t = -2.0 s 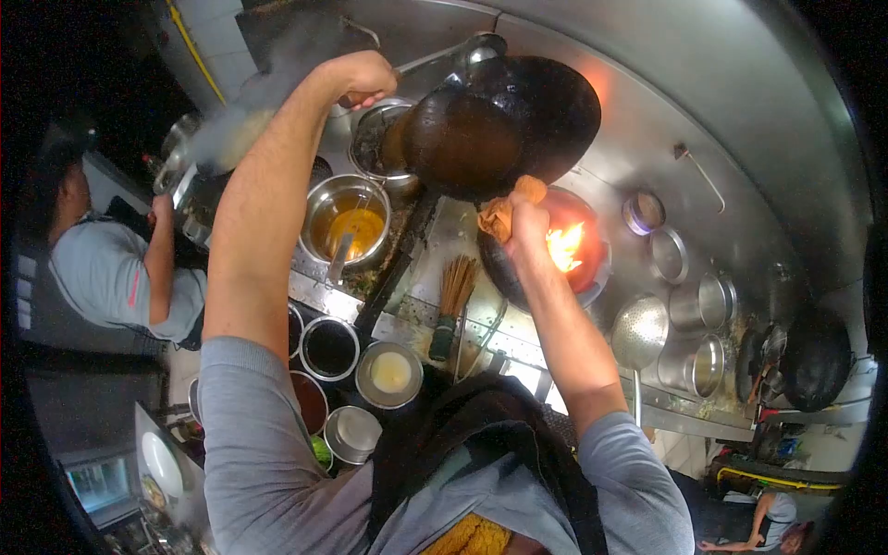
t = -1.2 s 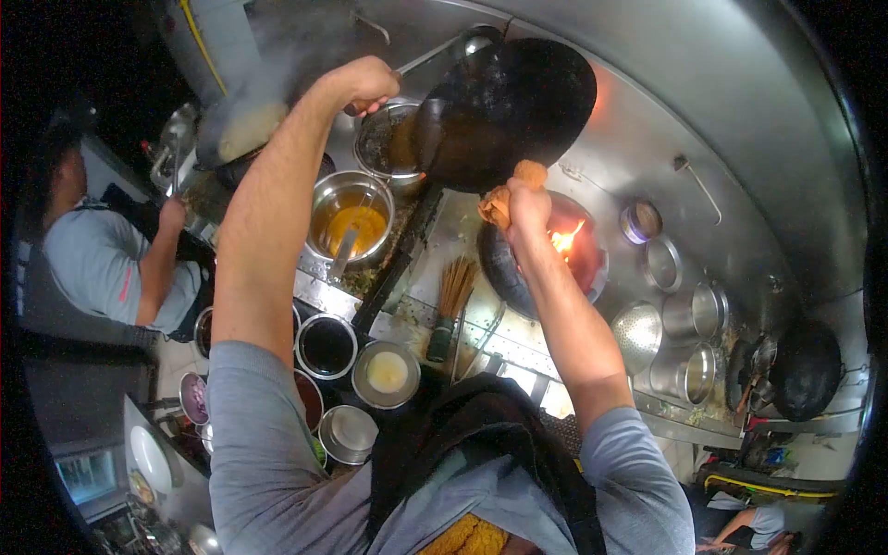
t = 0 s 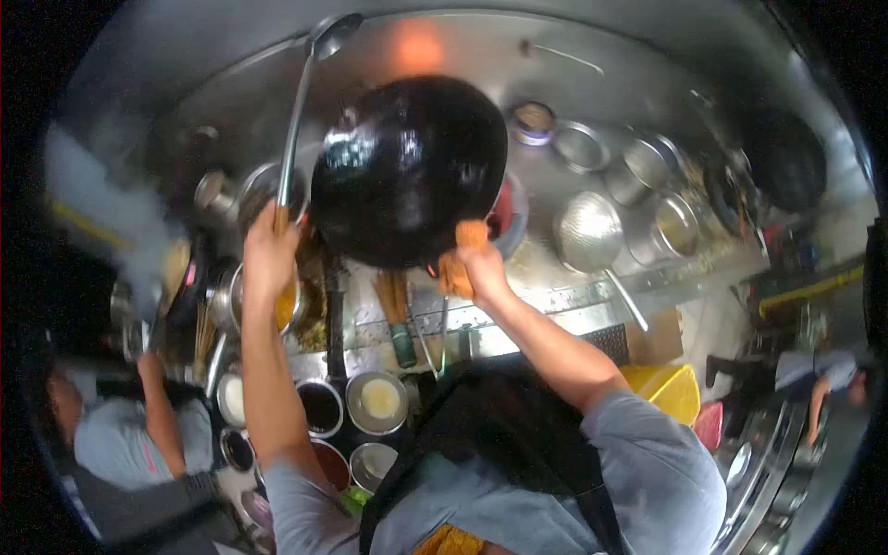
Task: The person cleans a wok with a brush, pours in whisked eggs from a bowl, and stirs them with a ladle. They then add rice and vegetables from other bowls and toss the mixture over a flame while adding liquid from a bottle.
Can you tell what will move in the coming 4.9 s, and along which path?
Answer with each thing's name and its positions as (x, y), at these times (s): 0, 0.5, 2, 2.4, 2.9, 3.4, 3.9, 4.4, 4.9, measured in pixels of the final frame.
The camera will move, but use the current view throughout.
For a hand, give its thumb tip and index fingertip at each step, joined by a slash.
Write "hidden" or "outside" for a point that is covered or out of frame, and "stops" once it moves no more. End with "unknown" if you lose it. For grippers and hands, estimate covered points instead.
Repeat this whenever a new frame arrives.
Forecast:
black wok: (409, 172) (473, 203) (464, 199) stops
steel ladle with wooden handle: (297, 118) (596, 96) (609, 166) (625, 173) (623, 254) (540, 378) (499, 390) (513, 381) (503, 377)
orange cloth: (461, 261) (496, 272) (670, 353) (668, 378) (627, 401) (602, 414) stops
left hand: (289, 222)/(287, 203) (573, 149)/(563, 118) (609, 196)/(602, 192) (619, 176)/(617, 178) (605, 271)/(604, 270) (509, 425)/(511, 419) (477, 450)/(478, 434) (494, 442)/(491, 415) (488, 461)/(469, 416)
right hand: (457, 248)/(454, 239) (504, 259)/(499, 259) (685, 332)/(678, 329) (682, 360)/(674, 359) (638, 387)/(625, 386) (614, 402)/(603, 397) stops

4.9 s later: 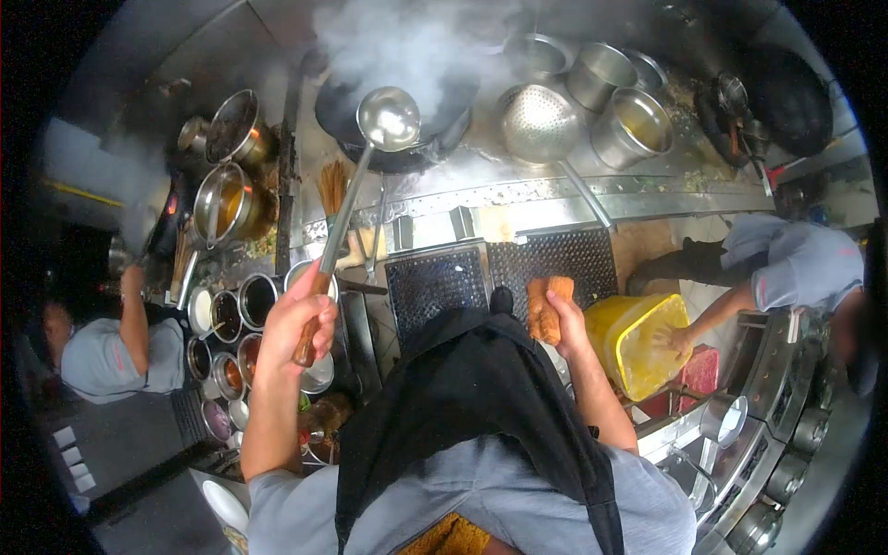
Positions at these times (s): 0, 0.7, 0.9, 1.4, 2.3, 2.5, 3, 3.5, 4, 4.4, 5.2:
steel ladle with wooden handle: (350, 204) (535, 78) (560, 73) (559, 54) (386, 164) (372, 168) (360, 140) (491, 80) (563, 71) (570, 54) (353, 150)
orange cloth: (547, 308) (609, 261) (641, 275) (622, 250) (491, 220) (496, 222) stops
left hand: (323, 296)/(325, 255) (542, 116)/(525, 95) (568, 86)/(565, 81) (550, 57)/(549, 59) (341, 247)/(353, 224) (319, 266)/(331, 236) (333, 217)/(323, 194) (486, 145)/(463, 119) (571, 86)/(571, 83) (562, 56)/(562, 58) (331, 203)/(334, 195)
right hand: (552, 290)/(543, 285) (618, 241)/(612, 237) (651, 254)/(644, 252) (627, 228)/(619, 225) (491, 214)/(508, 199) (517, 216)/(523, 213) (484, 217)/(479, 220) (489, 218)/(482, 221) (542, 265)/(548, 264) (588, 259)/(590, 254) (500, 213)/(501, 203)

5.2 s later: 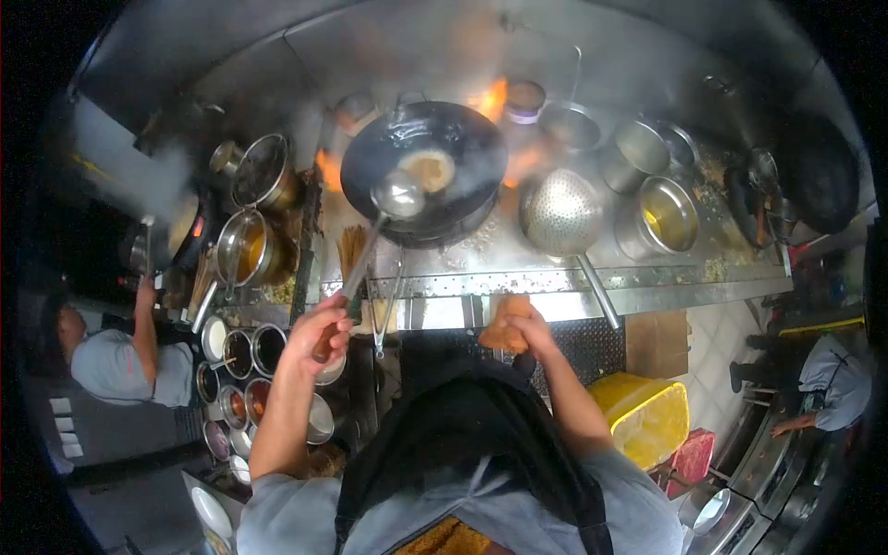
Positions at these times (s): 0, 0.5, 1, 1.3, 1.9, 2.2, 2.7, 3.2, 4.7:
black wok: (423, 166) (423, 166) (423, 166) (423, 166) (427, 191) (430, 194) (454, 191) (432, 197) (427, 167)
steel ladle with wooden handle: (365, 257) (554, 197) (656, 241) stops
orange cloth: (505, 325) (634, 369) (618, 354) (494, 281) (442, 268) (440, 275) (487, 314) (454, 288) (427, 248)
bamboo wok brush: (351, 257) (351, 257) (351, 257) (354, 265) (327, 202) (367, 173) (495, 163) (340, 113) (460, 165)
left hand: (341, 307)/(345, 295) (541, 252)/(545, 208) (611, 285)/(614, 269) (362, 292)/(349, 278) (316, 273)/(294, 236) (314, 203)/(330, 162) (443, 175)/(445, 160) (298, 124)/(310, 91) (437, 205)/(440, 179)
right hand: (508, 315)/(511, 302) (662, 363)/(634, 342) (631, 338)/(613, 333) (502, 255)/(488, 263) (440, 250)/(437, 248) (449, 254)/(440, 251) (498, 290)/(476, 287) (457, 262)/(444, 263) (428, 228)/(425, 229)

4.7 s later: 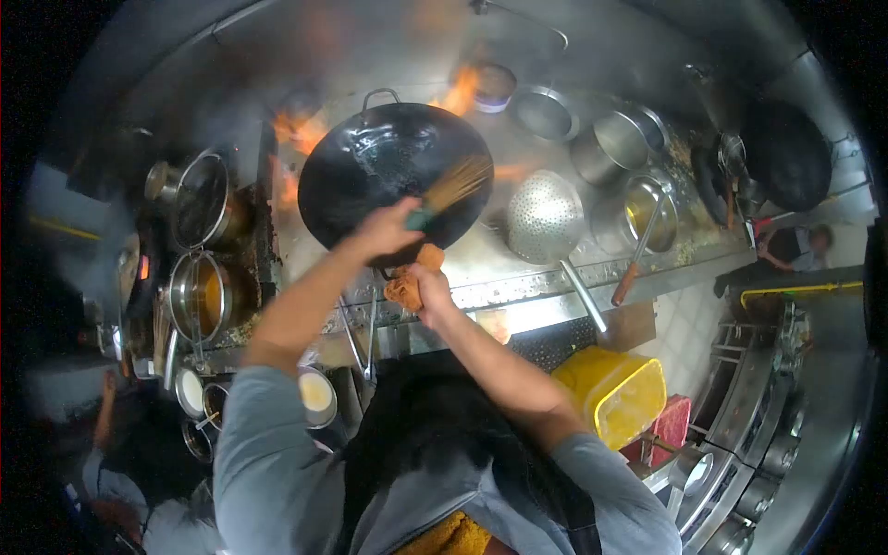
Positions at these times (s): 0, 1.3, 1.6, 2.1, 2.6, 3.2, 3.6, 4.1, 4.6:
orange cloth: (411, 282) (416, 281) (415, 282) (417, 281) (417, 281) (541, 342) (616, 337) (681, 372) (670, 369)
bamboo wok brush: (448, 191) (326, 109) (351, 170) (370, 166) (322, 168) (327, 294) (353, 315) (353, 315) hidden
left hand: (417, 232)/(416, 199) (337, 156)/(317, 136) (337, 200)/(332, 176) (359, 201)/(349, 175) (305, 204)/(303, 179) (339, 328)/(322, 313) (609, 366)/(618, 339) (687, 371)/(686, 352) (690, 366)/(687, 356)
right hand: (411, 262)/(406, 261) (413, 264)/(406, 264) (410, 266)/(402, 265) (413, 263)/(408, 263) (413, 261)/(408, 261) (559, 373)/(539, 305) (598, 369)/(626, 323) (690, 368)/(692, 353) (668, 363)/(671, 349)

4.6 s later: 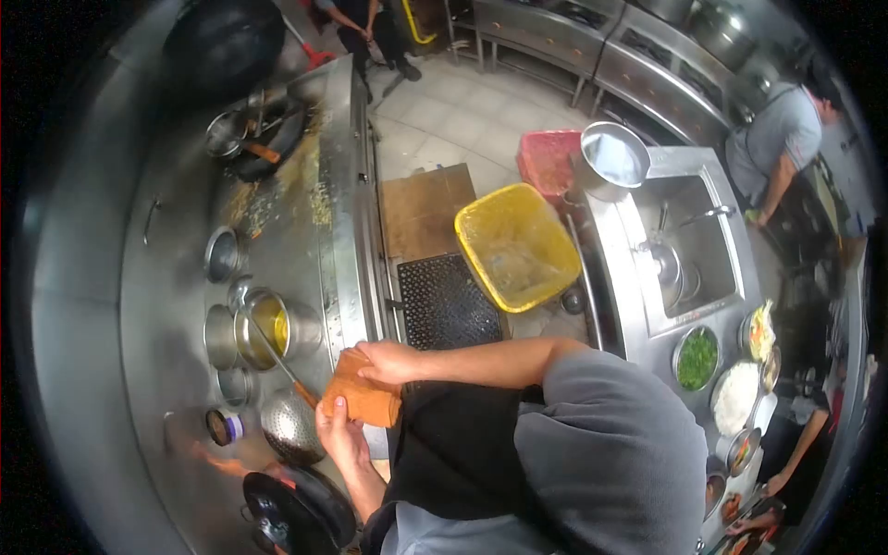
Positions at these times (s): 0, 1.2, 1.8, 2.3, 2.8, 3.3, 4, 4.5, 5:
orange cloth: (362, 390) (681, 355) (719, 257) (718, 233) (716, 252) (717, 279) (703, 306) (708, 269) (585, 321)
chrome faucet handle: hidden (660, 257) (636, 232) (643, 225) (637, 226) (644, 246) (644, 246) hidden hidden
left hand: (339, 394)/(334, 387) (638, 231)/(634, 233) (651, 233)/(647, 233) (661, 224)/(657, 222) (652, 222)/(649, 223) (661, 206)/(657, 204) (731, 289)/(731, 287) (704, 286)/(699, 257) (564, 333)/(557, 313)
right hand: (363, 377)/(355, 357) (690, 350)/(677, 334) (733, 253)/(717, 242) (732, 223)/(714, 215) (718, 244)/(714, 237) (721, 273)/(715, 266) (709, 284)/(702, 276) (699, 276)/(711, 255) (607, 306)/(597, 280)

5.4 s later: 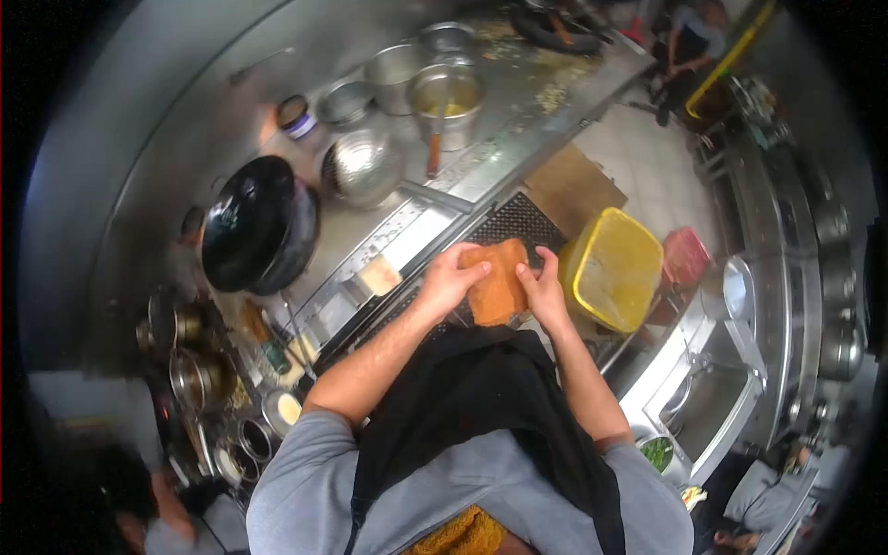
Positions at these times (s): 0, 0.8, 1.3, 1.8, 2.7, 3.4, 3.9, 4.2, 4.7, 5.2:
steel ladle with wooden handle: (440, 125) (437, 104) (423, 103) (437, 96) (216, 274) (207, 303) (249, 230) (386, 117) (429, 100) (289, 164)
orange cloth: (495, 282) (526, 234) (543, 208) (543, 219) (367, 279) stops
left hand: (487, 261)/(485, 249) (430, 133)/(422, 118) (412, 117)/(412, 116) (420, 108)/(419, 115) (219, 294)/(222, 288) (228, 341)/(215, 329) (262, 285)/(252, 259) (376, 149)/(372, 135) (423, 111)/(421, 113) (271, 204)/(284, 189)
right hand: (518, 265)/(540, 248) (527, 217)/(525, 214) (546, 188)/(539, 190) (543, 197)/(537, 197) (359, 280)/(359, 262) (260, 277)/(254, 271) (413, 273)/(408, 264) (528, 306)/(533, 298) (543, 313)/(542, 309) (518, 299)/(517, 298)

